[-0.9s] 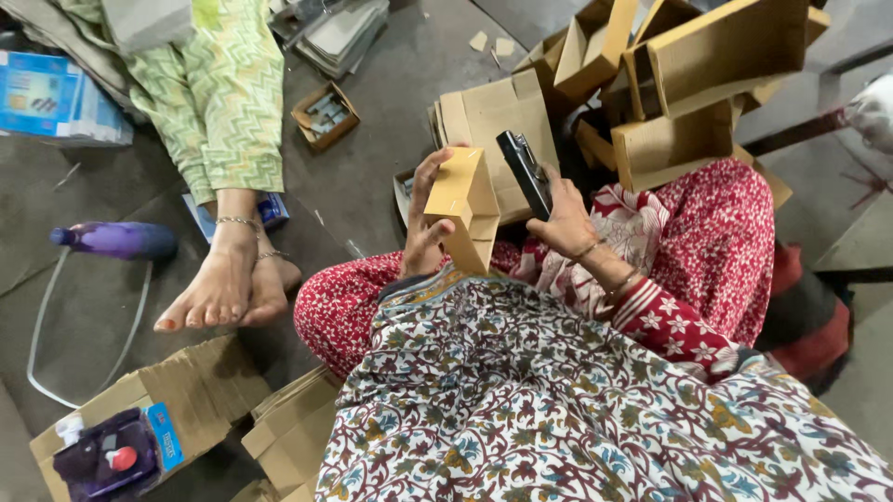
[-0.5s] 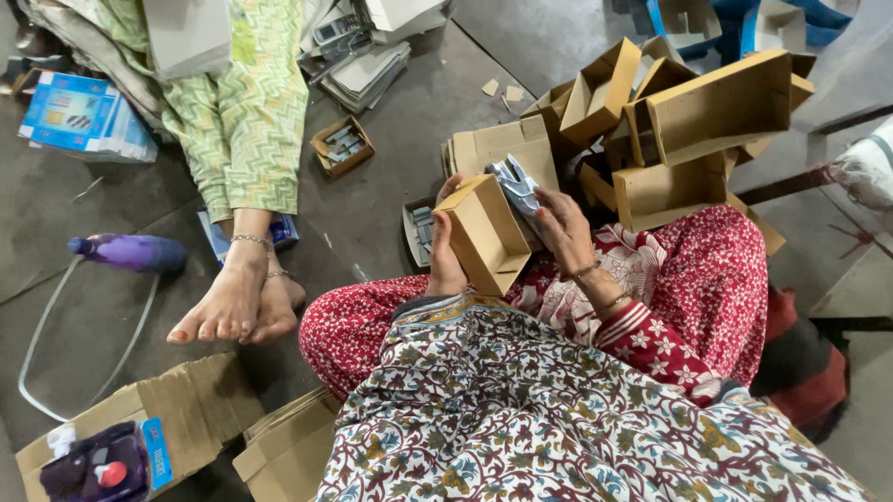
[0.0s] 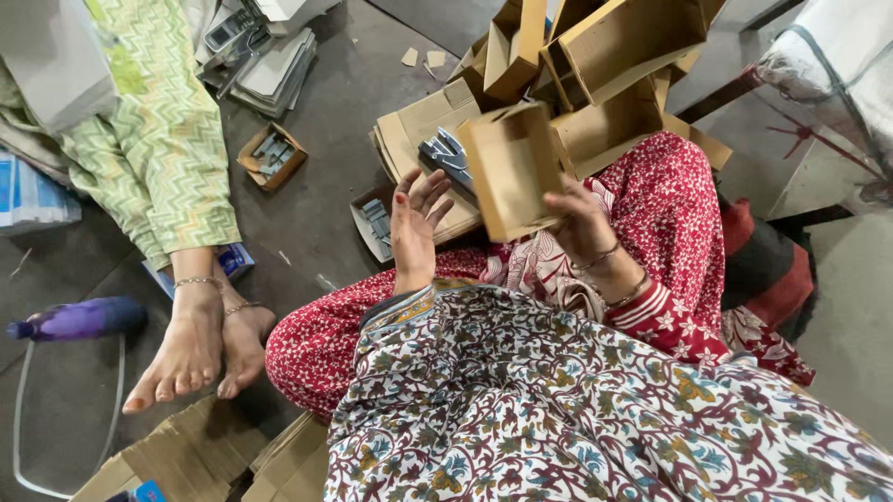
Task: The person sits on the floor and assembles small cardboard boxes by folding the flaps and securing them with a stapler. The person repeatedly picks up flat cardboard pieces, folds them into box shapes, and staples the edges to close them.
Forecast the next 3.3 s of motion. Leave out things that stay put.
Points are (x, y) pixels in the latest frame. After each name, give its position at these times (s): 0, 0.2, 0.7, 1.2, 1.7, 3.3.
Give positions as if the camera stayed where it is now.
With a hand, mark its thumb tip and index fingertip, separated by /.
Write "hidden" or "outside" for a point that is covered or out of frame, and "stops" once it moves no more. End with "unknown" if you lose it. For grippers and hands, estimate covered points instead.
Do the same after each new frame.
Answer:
small folded brown cardboard box: (513, 170) (660, 56) (707, 14) (736, 31) (760, 128) hidden
left hand: (396, 195)/(417, 170) (408, 198)/(426, 176) (427, 201)/(437, 186) (452, 231)/(457, 216) (488, 354)/(488, 331) (611, 343)/(624, 296)
right hand: (548, 197)/(534, 170) (653, 117)/(647, 92) (660, 107)/(748, 49) (669, 111)/(718, 46) (732, 170)/(734, 132) unknown

